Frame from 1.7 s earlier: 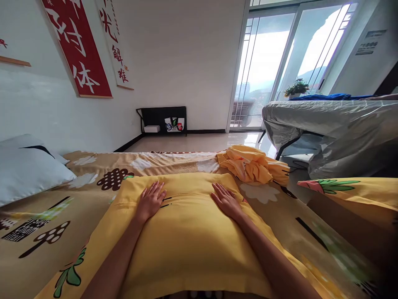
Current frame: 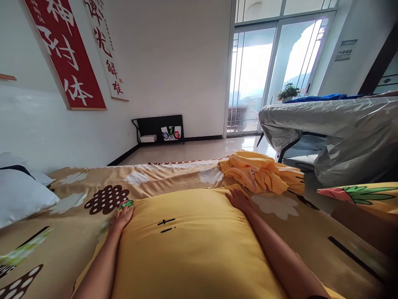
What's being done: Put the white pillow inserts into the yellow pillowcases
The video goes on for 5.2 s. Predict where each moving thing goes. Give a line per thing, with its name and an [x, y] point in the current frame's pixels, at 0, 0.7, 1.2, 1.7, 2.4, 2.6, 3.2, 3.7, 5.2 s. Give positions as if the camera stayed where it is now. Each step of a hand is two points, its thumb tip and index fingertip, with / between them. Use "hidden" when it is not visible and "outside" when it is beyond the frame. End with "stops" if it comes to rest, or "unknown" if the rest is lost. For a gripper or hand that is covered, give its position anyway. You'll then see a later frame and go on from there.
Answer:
pillow in yellow rabbit pillowcase: hidden [172, 185] [173, 238] [191, 281] stops

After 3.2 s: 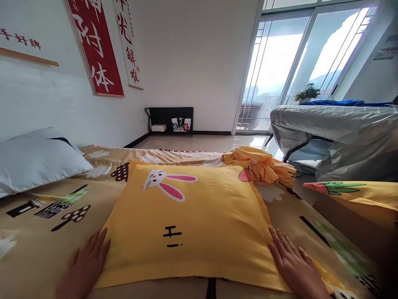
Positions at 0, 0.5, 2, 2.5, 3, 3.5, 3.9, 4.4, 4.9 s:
left hand: [104, 259]/[111, 240] [106, 247]/[117, 222] [193, 194]/[194, 183] [165, 196]/[165, 182] [127, 211]/[126, 202] [95, 265]/[100, 238] [91, 268]/[96, 235] [188, 211]/[192, 197] [186, 219]/[190, 196]
right hand: [273, 250]/[269, 231] [277, 244]/[270, 219] [197, 196]/[193, 185] [219, 201]/[218, 186] [258, 223]/[256, 211] [290, 264]/[286, 234] [181, 212]/[179, 195] [192, 219]/[188, 202] [231, 230]/[227, 208]

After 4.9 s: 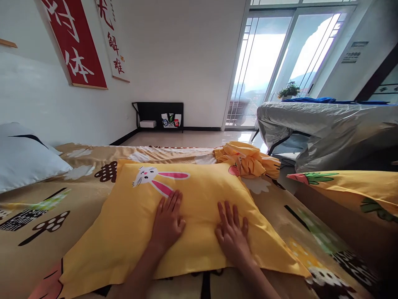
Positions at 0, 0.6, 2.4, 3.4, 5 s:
left hand: [178, 217]/[182, 194] [176, 217]/[181, 194] [124, 253]/[130, 228] [178, 208]/[181, 192] unknown
right hand: [223, 225]/[219, 203] [261, 250]/[260, 232] [183, 209]/[179, 194] [250, 225]/[246, 213] unknown

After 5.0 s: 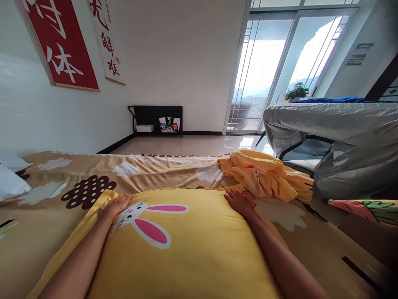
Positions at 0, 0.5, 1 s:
pillow in yellow rabbit pillowcase: [183, 243] [180, 236] [176, 247]

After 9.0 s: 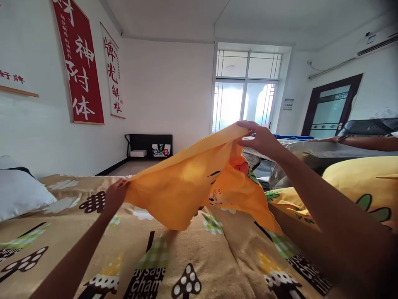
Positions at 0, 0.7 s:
empty yellow rabbit pillowcase: [196, 179] [123, 203]
left hand: [130, 182]/[132, 185] [45, 129]/[43, 134]
right hand: [238, 141]/[234, 124] [232, 149]/[231, 152]

